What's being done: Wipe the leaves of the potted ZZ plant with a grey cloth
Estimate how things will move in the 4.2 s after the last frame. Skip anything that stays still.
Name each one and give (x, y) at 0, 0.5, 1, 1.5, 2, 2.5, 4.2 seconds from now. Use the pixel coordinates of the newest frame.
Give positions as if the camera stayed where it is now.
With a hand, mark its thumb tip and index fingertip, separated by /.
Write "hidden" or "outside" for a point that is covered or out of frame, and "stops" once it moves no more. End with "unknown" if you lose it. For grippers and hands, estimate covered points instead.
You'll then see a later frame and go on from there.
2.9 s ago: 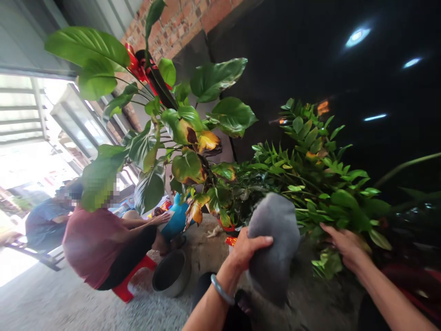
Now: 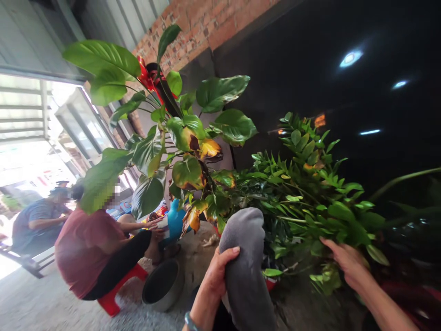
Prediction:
grey cloth: (247, 268) (241, 247) (264, 270) (262, 277) (293, 293) (297, 298) (287, 276)
left hand: (241, 249)/(235, 244) (232, 235)/(230, 234) (260, 261)/(257, 252) (258, 254)/(254, 246) (291, 292)/(291, 281) (291, 312)/(289, 298) (283, 295)/(282, 279)

